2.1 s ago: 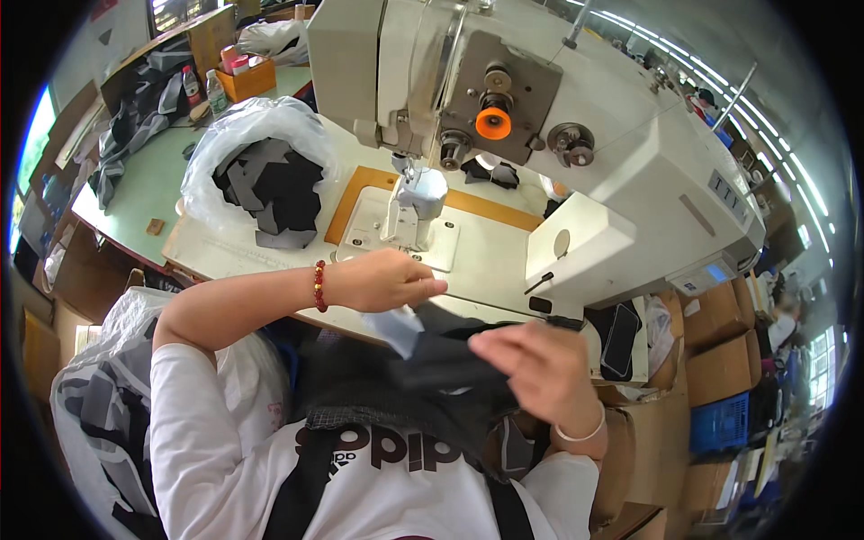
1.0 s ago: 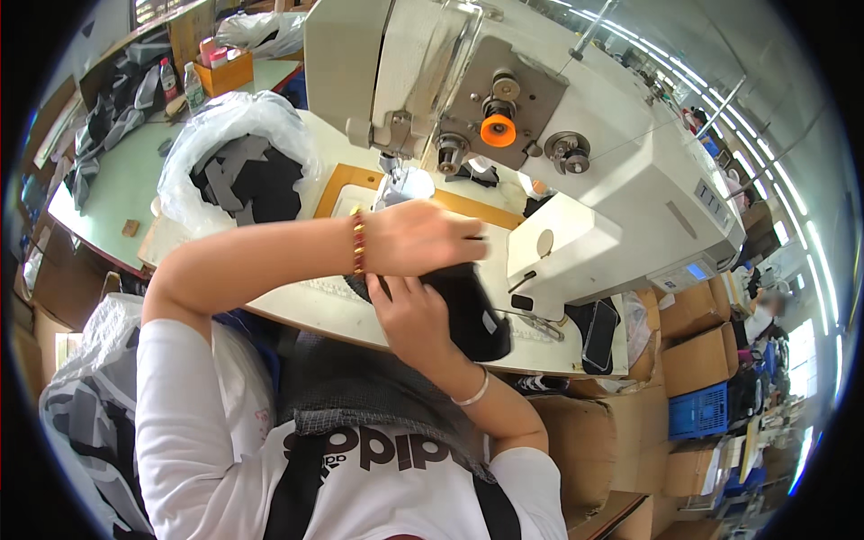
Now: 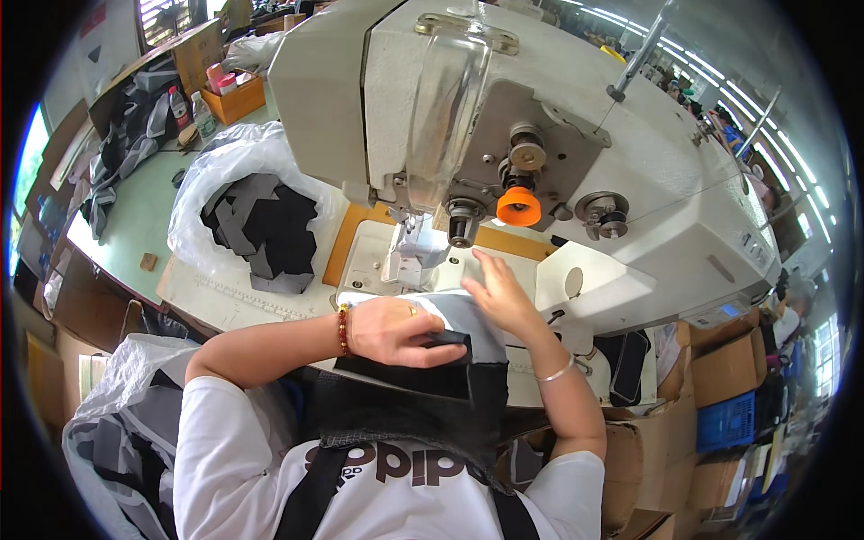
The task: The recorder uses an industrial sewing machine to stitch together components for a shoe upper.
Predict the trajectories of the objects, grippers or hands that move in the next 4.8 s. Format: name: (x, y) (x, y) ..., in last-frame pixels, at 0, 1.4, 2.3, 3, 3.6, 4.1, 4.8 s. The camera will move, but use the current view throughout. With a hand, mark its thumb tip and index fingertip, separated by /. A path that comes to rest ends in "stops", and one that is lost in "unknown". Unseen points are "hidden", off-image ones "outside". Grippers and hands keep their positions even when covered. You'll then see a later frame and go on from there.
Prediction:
black shoe upper with ribbed cuff: (452, 362) (430, 343) (446, 328) (428, 317) stops
left hand: (423, 338)/(459, 352) (439, 277)/(446, 246) (421, 302)/(441, 297) (278, 291)/(278, 282) (291, 294)/(295, 281) (234, 240)/(246, 227) (230, 242)/(242, 234)
right hand: (459, 281)/(470, 254) (460, 275)/(475, 250) (457, 250)/(438, 242) (464, 259)/(437, 231) (457, 257)/(432, 232) stops

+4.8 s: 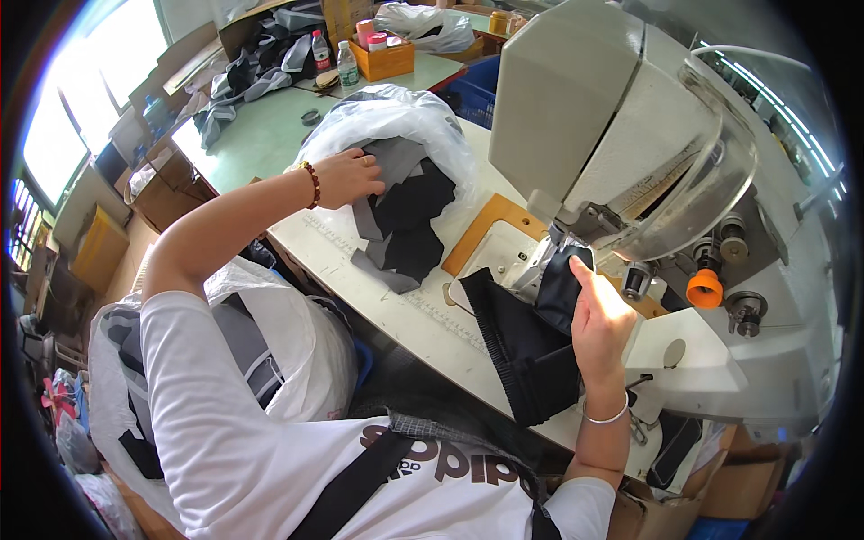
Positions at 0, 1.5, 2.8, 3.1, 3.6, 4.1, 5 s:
black shoe upper with ribbed cuff: (532, 340) (545, 363) (535, 371) (530, 375) (528, 373) (525, 375) (533, 361)
long black fabric panel: (383, 189) (509, 330) (505, 320) (508, 321) (505, 319) (504, 317) (502, 312)
left hand: (354, 195)/(369, 191) (542, 287)/(548, 291) (532, 280)/(539, 284) (528, 279)/(538, 283) (527, 278)/(537, 282) (531, 277)/(534, 281) (530, 278)/(542, 274)
right hand: (584, 287)/(573, 254) (576, 302)/(571, 283) (635, 332)/(567, 297) (626, 333)/(566, 299) (613, 334)/(567, 302) (604, 334)/(569, 306) (580, 310)/(575, 280)

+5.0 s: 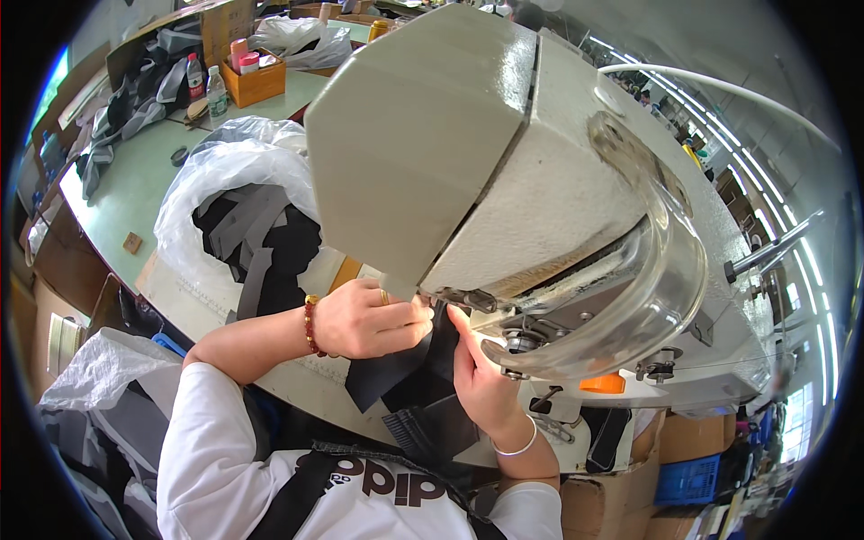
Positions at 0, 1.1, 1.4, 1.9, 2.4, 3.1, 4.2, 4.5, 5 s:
black shoe upper with ribbed cuff: (432, 402) (427, 390) (438, 397) (451, 413) (450, 416) (449, 418) (436, 397) (443, 401) (451, 407)
long black fabric panel: (385, 367) (396, 366) (358, 367) (392, 402) (372, 412) (380, 406) (349, 340) (375, 385) (387, 385)
left hand: (409, 326)/(420, 322) (422, 351)/(424, 317) (399, 367)/(410, 353) (389, 387)/(408, 379) (376, 396)/(386, 385) (386, 381)/(393, 371) (392, 341)/(400, 332) (387, 371)/(401, 352) (397, 351)/(413, 334)
right hand: (471, 341)/(460, 314) (440, 368)/(450, 345) (461, 372)/(450, 348) (461, 374)/(447, 357) (469, 374)/(457, 359) (466, 366)/(456, 358) (484, 358)/(492, 330) (474, 367)/(486, 333) (487, 346)/(486, 322)

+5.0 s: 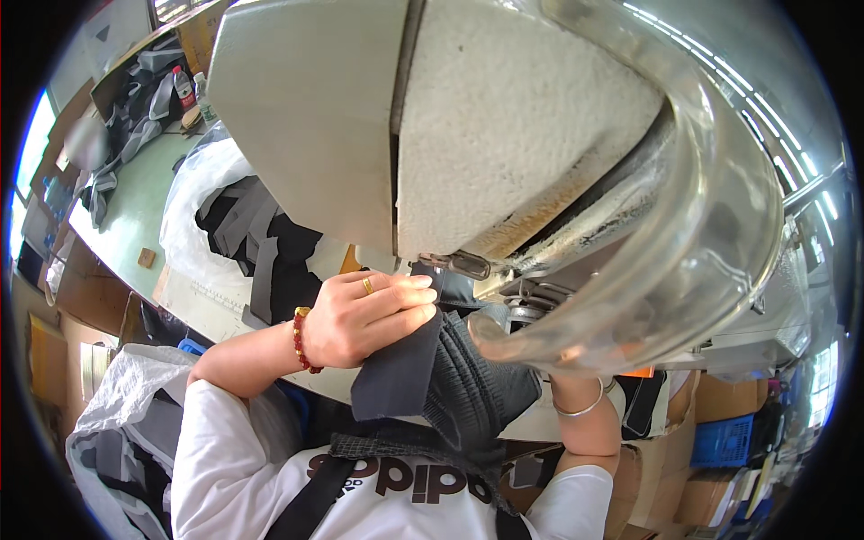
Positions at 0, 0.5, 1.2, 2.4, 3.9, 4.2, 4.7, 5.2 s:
black shoe upper with ribbed cuff: (475, 381) (467, 373) (450, 371) (479, 349) (473, 375) (479, 377) (484, 376) (465, 365)
long black fabric panel: (401, 364) (397, 341) (341, 287) (375, 251) (394, 341) (398, 359) (405, 349) (385, 311)
left hand: (408, 327)/(423, 308) (408, 313)/(427, 295) (404, 283)/(406, 272) (438, 276)/(437, 265) (400, 324)/(414, 306) (393, 333)/(413, 316) (395, 322)/(420, 302) (406, 304)/(427, 291)
right hand: (508, 312)/(506, 286) (504, 318)/(505, 298) (501, 337)/(494, 311) (504, 304)/(498, 299) (491, 325)/(478, 301) (499, 330)/(481, 321) (508, 325)/(508, 300) (518, 291)/(521, 287)

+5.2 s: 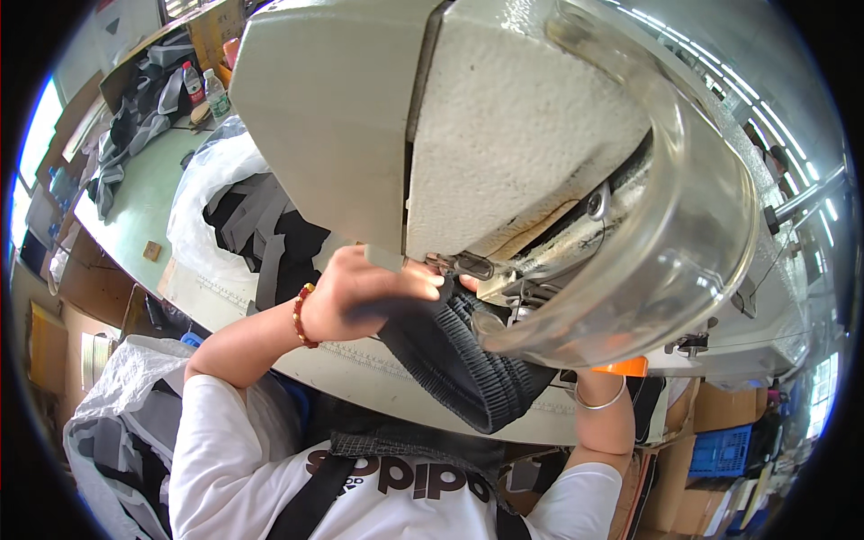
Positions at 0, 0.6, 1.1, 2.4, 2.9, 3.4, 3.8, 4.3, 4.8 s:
black shoe upper with ribbed cuff: (466, 364) (475, 365) (469, 355) (477, 341) (463, 329) (442, 337) (425, 332) (435, 337) (443, 342)
long black fabric panel: (389, 308) (394, 315) (396, 315) (396, 295) (402, 284) (398, 314) (394, 301) (401, 313) (411, 315)
left hand: (409, 302)/(430, 290) (398, 316)/(425, 301) (400, 330)/(424, 299) (387, 293)/(425, 285) (413, 287)/(435, 279) (396, 313)/(422, 291) (390, 315)/(417, 291) (396, 310)/(426, 284) (386, 319)/(429, 287)
right hand: (520, 293)/(522, 289) (537, 291)/(553, 303) (529, 307)/(536, 314) (573, 341)/(580, 317) (497, 324)/(482, 299) (458, 345)/(457, 334) (439, 338)/(439, 326) (457, 334)/(456, 322) (473, 326)/(467, 313)

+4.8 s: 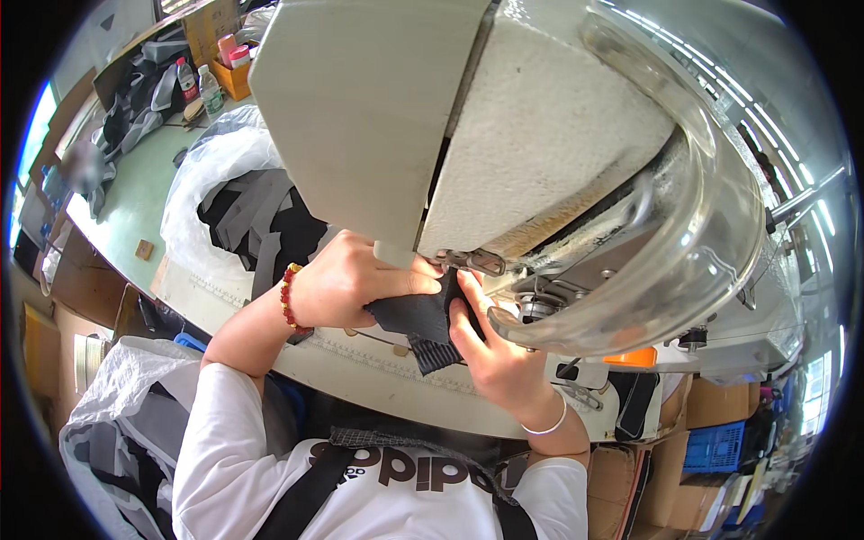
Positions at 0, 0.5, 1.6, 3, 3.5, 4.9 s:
black shoe upper with ribbed cuff: (443, 340) (441, 324) (440, 315) (436, 305) (441, 302) (434, 295)
long black fabric panel: (412, 313) (409, 294) (427, 301) (426, 280) (425, 287) (426, 272)
left hand: (386, 318)/(431, 286) (385, 303)/(416, 293) (400, 294)/(423, 289) (403, 297)/(414, 292) (398, 315)/(408, 313) (406, 287)/(418, 282)
right hand: (472, 324)/(467, 311) (469, 327)/(459, 318) (477, 309)/(461, 282) (463, 318)/(452, 302) (460, 321)/(450, 299) (466, 321)/(452, 284)

